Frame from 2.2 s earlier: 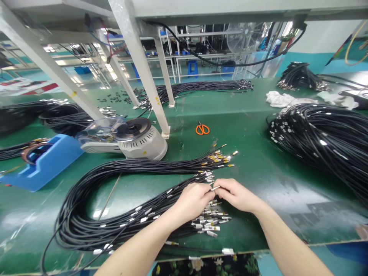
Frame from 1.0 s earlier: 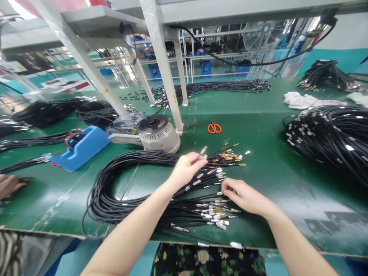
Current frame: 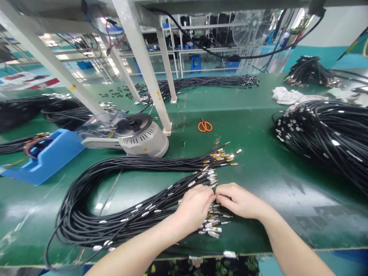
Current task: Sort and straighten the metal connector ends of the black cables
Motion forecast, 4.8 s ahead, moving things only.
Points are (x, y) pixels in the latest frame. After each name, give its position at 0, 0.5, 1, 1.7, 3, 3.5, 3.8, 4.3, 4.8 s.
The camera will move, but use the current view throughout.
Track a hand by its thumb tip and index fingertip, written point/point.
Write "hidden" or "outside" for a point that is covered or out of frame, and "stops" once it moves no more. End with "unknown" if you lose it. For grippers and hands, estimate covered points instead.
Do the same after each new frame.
black cable with metal connector: (215, 195) (182, 161) hidden hidden hidden hidden hidden hidden hidden
black cable with metal connector: hidden hidden hidden (216, 197) (135, 174) (183, 165) stops
black cable with metal connector: hidden hidden hidden hidden hidden hidden (195, 212) (198, 204) (199, 203)
left hand: (213, 194)/(212, 204) (188, 167)/(190, 175) (211, 196)/(214, 195) (216, 198)/(214, 205) (114, 166)/(117, 163) (188, 188)/(189, 162) (191, 214)/(193, 212) (194, 204)/(193, 212) (196, 202)/(197, 211)
right hand: (216, 196)/(225, 206) (229, 215)/(229, 213) (223, 184)/(228, 191) (225, 196)/(226, 203) (220, 212)/(216, 212) (210, 206)/(207, 207) (203, 208)/(206, 213) (202, 203)/(205, 211) (202, 202)/(205, 211)

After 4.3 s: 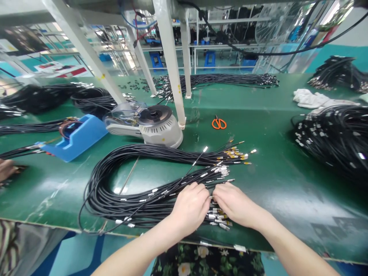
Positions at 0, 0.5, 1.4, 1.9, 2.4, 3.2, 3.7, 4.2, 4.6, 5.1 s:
black cable with metal connector: hidden hidden hidden (224, 192) (225, 194) (224, 191) (127, 173) (137, 171) (197, 163) hidden
black cable with metal connector: hidden hidden hidden hidden hidden hidden hidden (225, 199) (225, 198) (233, 193)
right hand: (215, 196)/(217, 205) (216, 195)/(218, 204) (233, 204)/(231, 208) (230, 187)/(231, 194) (228, 190)/(236, 202) (227, 189)/(231, 201) (245, 210)/(241, 211) (239, 191)/(242, 199) (239, 188)/(241, 197) (240, 188)/(240, 196)

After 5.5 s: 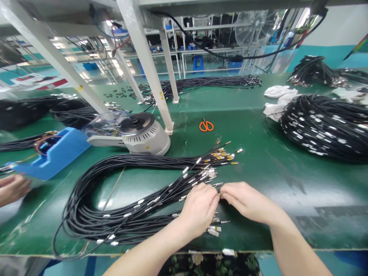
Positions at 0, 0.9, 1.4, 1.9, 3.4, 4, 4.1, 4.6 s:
black cable with metal connector: (220, 194) (218, 198) (88, 212) (185, 204) (106, 208) hidden hidden hidden
left hand: (217, 195)/(217, 205) (217, 198)/(216, 207) (57, 208)/(69, 198) (172, 199)/(176, 202) (114, 214)/(121, 202) (177, 194)/(181, 176) (175, 188)/(179, 174) (206, 206)/(204, 208)
right hand: (224, 194)/(228, 205) (220, 199)/(227, 210) (202, 193)/(201, 200) (193, 186)/(194, 190) (102, 205)/(117, 206) (214, 200)/(215, 205) (218, 207)/(217, 210) (215, 199)/(217, 207)

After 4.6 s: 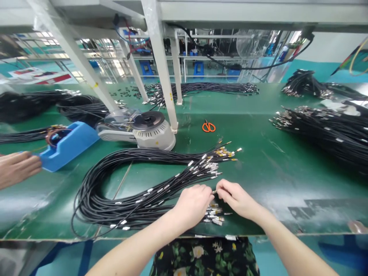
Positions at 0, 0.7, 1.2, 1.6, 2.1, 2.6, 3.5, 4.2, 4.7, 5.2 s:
black cable with metal connector: (213, 192) (215, 191) (166, 172) (140, 172) hidden hidden hidden hidden hidden hidden
black cable with metal connector: hidden hidden hidden hidden (188, 205) (188, 198) (190, 200) (162, 181) (126, 201) hidden
black cable with metal connector: hidden hidden hidden hidden hidden hidden hidden hidden (207, 207) (207, 199)
left hand: (212, 195)/(209, 198) (214, 190)/(211, 201) (165, 172)/(173, 171) (129, 165)/(134, 159) (183, 203)/(187, 205) (183, 199)/(185, 205) (188, 199)/(188, 208) (159, 181)/(165, 182) (115, 197)/(119, 191) (200, 200)/(204, 201)
right hand: (219, 189)/(221, 196) (218, 190)/(223, 200) (221, 202)/(218, 206) (218, 196)/(214, 201) (196, 202)/(195, 204) (195, 196)/(194, 199) (193, 199)/(197, 208) (208, 192)/(207, 199) (222, 204)/(223, 208) (214, 197)/(217, 199)

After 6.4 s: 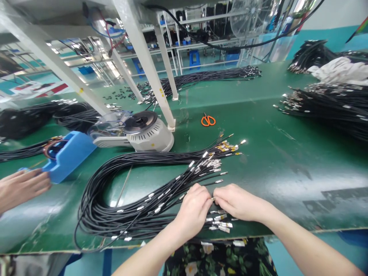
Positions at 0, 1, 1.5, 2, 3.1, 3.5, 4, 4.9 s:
black cable with metal connector: (213, 199) (129, 197) hidden hidden hidden hidden hidden hidden
black cable with metal connector: hidden (212, 208) (213, 205) (210, 187) (103, 163) (100, 161) (177, 162) (201, 169)
small piece of yellow tape: hidden hidden hidden hidden (102, 132) (103, 134) (187, 162) (200, 169)
left hand: (211, 197)/(211, 208) (102, 188)/(108, 184) (189, 194)/(189, 180) (204, 193)/(202, 200) (91, 165)/(108, 162) (89, 164)/(106, 163) (172, 165)/(175, 168) (198, 174)/(200, 175)
right hand: (216, 198)/(223, 207) (228, 205)/(227, 210) (227, 200)/(226, 204) (215, 183)/(217, 187) (99, 135)/(112, 140) (101, 134)/(109, 139) (185, 159)/(195, 172) (201, 169)/(208, 180)

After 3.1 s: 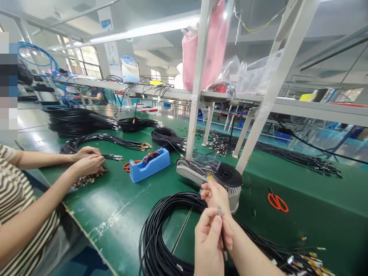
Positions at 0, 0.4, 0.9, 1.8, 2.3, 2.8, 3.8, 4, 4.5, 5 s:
black cable with metal connector: (220, 215) (218, 210) (290, 267) outside outside (292, 275) outside outside outside outside
small piece of yellow tape: (210, 177) (208, 178) outside outside outside outside outside outside outside outside
left hand: (219, 215)/(222, 215) (218, 213)/(220, 215) (295, 273)/(288, 275) outside outside (296, 269)/outside outside outside outside outside
right hand: (207, 178)/(207, 183) (206, 177)/(206, 182) outside outside outside outside outside outside outside outside

